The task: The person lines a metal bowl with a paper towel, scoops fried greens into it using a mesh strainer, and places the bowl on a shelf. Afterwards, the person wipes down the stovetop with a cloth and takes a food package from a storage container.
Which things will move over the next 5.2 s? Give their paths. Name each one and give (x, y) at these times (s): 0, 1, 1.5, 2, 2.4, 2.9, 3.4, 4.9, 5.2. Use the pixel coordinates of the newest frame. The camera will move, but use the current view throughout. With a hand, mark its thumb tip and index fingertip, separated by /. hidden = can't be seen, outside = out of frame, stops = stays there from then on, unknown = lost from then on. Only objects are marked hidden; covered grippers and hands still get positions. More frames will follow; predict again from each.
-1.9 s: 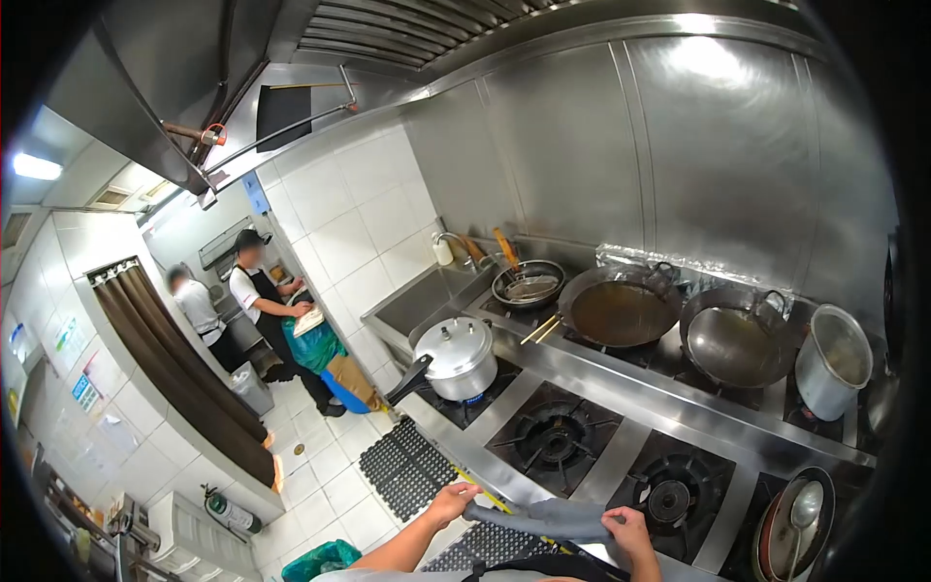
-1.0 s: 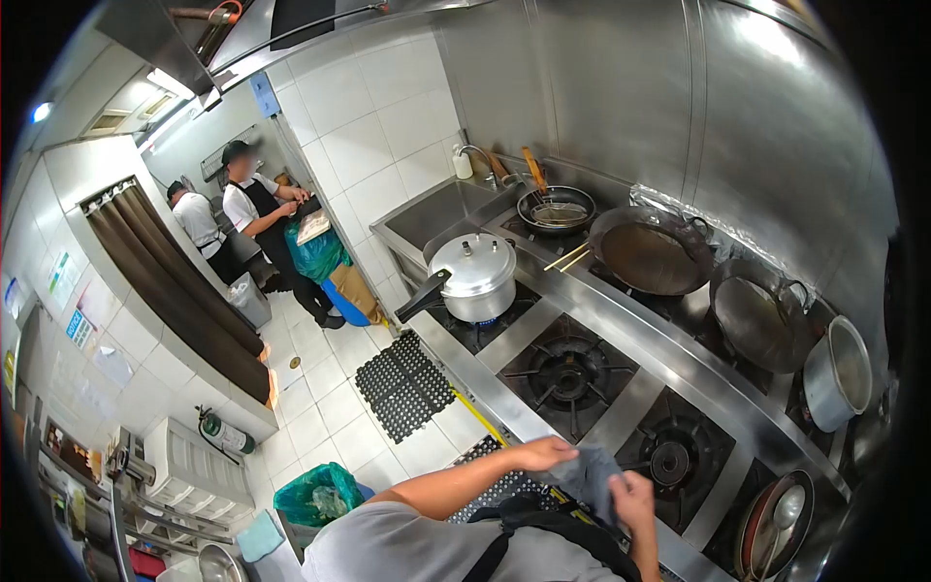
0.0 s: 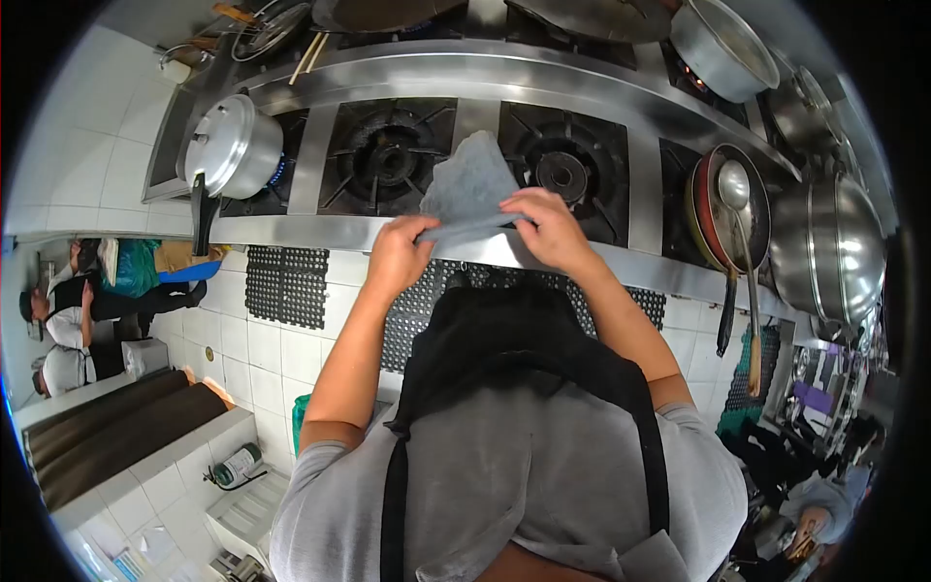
gray cleaning cloth: (470, 194) (460, 223) (472, 239) (465, 167) (459, 225) (460, 195) (460, 193) (309, 105) (304, 146)
left hand: (434, 237)/(437, 220) (398, 317)/(397, 320) (366, 323)/(369, 326) (380, 324)/(382, 330) (376, 328)/(379, 333) (376, 362)/(377, 367) (401, 403)/(405, 406) (293, 395)/(298, 396) (318, 405)/(322, 407)
right hand: (523, 219)/(510, 207) (482, 264)/(461, 227) (517, 266)/(490, 255) (478, 179)/(475, 159) (453, 251)/(446, 239) (444, 235)/(447, 193) (444, 229)/(450, 187) (295, 123)/(299, 98) (285, 160)/(296, 131)

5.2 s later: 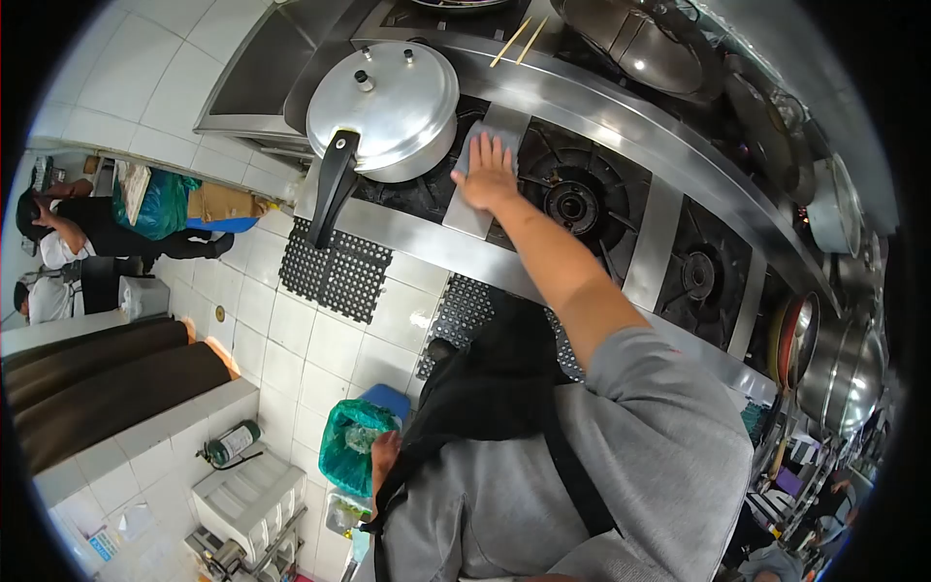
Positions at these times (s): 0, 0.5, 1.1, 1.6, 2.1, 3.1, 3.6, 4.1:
gray cleaning cloth: (489, 150) (429, 241) (309, 209) (509, 280) (661, 344) (697, 367) (736, 367) (765, 262)
left hand: (394, 430)/(394, 429) (355, 432)/(358, 431) (385, 492)/(389, 493) (359, 415)/(360, 414) (387, 409)/(385, 408) (474, 425)/(469, 426) (526, 371)/(525, 372) (540, 425)/(536, 427)
right hand: (460, 156)/(481, 125) (406, 271)/(414, 227) (312, 224)/(294, 204) (507, 305)/(494, 272) (643, 362)/(659, 335) (675, 382)/(700, 359) (724, 375)/(740, 354) (756, 265)/(763, 248)

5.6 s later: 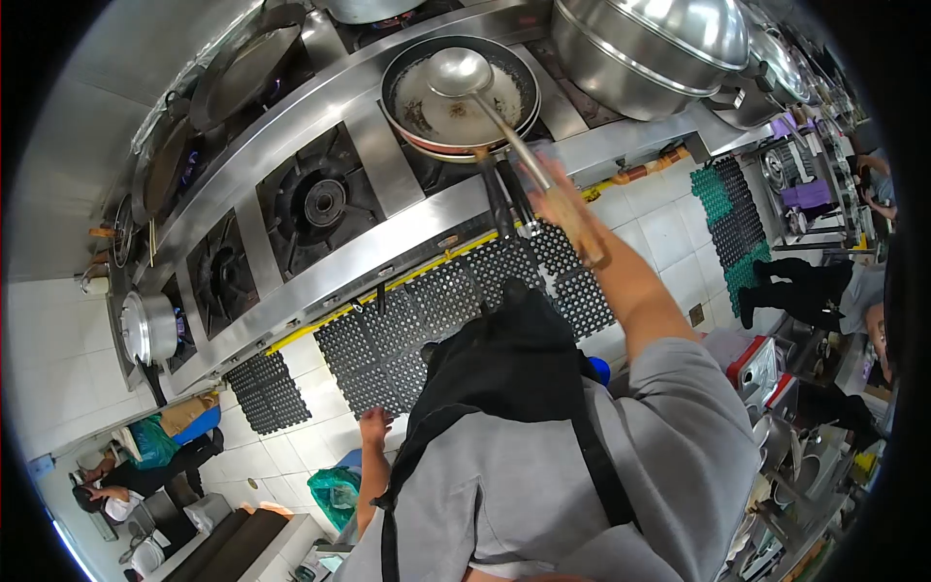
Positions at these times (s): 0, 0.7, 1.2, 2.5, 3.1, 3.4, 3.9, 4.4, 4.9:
gray cleaning cloth: (540, 166) (537, 87) (621, 143) (365, 266) (418, 208) (435, 244) (411, 217) (419, 228) (409, 219)
left hand: (381, 402)/(383, 404) (437, 414)/(439, 416) (438, 370)/(438, 373) (344, 388)/(348, 392) (374, 414)/(380, 413) (364, 395)/(370, 398) (382, 421)/(387, 424) (389, 428)/(393, 428) (451, 443)/(455, 444)
right hand: (528, 193)/(525, 156) (534, 100)/(530, 78) (635, 160)/(625, 136) (359, 247)/(353, 252) (410, 245)/(391, 218) (406, 237)/(394, 236) (394, 211)/(377, 204) (393, 268)/(377, 229) (458, 323)/(458, 320)

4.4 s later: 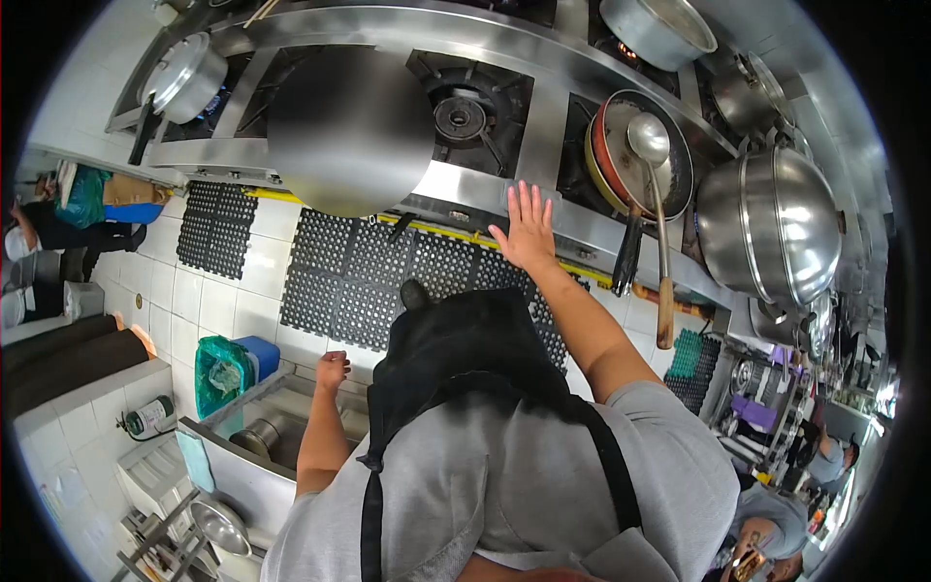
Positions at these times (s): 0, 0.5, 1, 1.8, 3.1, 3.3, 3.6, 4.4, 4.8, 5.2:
left hand: (344, 349)/(344, 351) (392, 400)/(392, 403) (386, 422)/(386, 423) (276, 499)/(261, 514) (219, 518)/(207, 553) (216, 514)/(202, 547) (225, 503)/(206, 529) (221, 478)/(190, 498) (221, 476)/(192, 497) (229, 479)/(201, 504)
right hand: (495, 223)/(515, 185) (496, 306)/(496, 304) (539, 304)/(545, 305) (351, 318)/(363, 299) (264, 521)/(283, 524) (258, 505)/(276, 509) (254, 500)/(273, 503) (296, 511)/(315, 510) (283, 503)/(299, 493) (268, 510)/(290, 520)

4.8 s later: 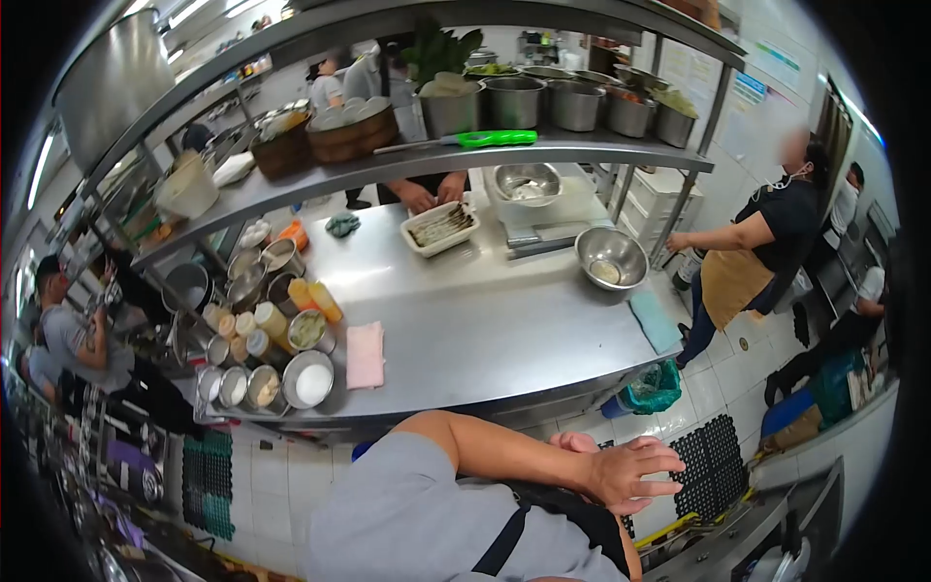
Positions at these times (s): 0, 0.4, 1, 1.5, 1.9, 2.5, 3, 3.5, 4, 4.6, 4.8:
left hand: (647, 491)/(676, 485) (639, 481)/(667, 464) (628, 459)/(653, 433) (606, 442)/(625, 420) (466, 450)/(462, 446) (498, 439)/(491, 436) (503, 452)/(498, 447) (543, 463)/(535, 462) (534, 477)/(528, 471) (525, 483)/(520, 475) (528, 487)/(522, 479)
right hand: (578, 434)/(565, 450) (591, 417)/(569, 426) (600, 409)/(575, 406) (620, 418)/(598, 407) (630, 484)/(612, 479) (585, 537)/(579, 541) (551, 536)/(547, 539) (566, 555)/(559, 562) (571, 556)/(561, 560) (556, 556)/(548, 557) (556, 557)/(547, 560)

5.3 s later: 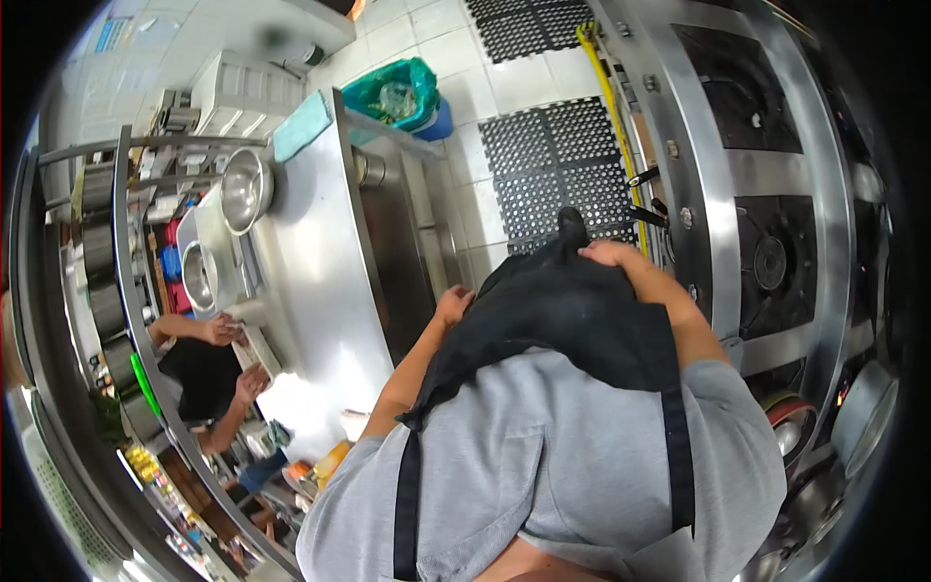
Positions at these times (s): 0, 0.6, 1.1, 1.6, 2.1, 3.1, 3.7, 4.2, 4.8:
left hand: (472, 289)/(466, 290) (468, 275)/(462, 274) (488, 236)/(479, 236) (506, 211)/(501, 213) (481, 221)/(476, 221) (466, 226)/(461, 228) (468, 226)/(463, 227) (464, 208)/(462, 211) (313, 203)/(311, 204)
right hand: (577, 249)/(586, 254) (582, 265)/(589, 269) (610, 250)/(617, 257) (612, 235)/(620, 232) (587, 229)/(600, 196) (580, 259)/(558, 205) (593, 263)/(572, 207) (600, 213)/(595, 177) (639, 255)/(646, 256)

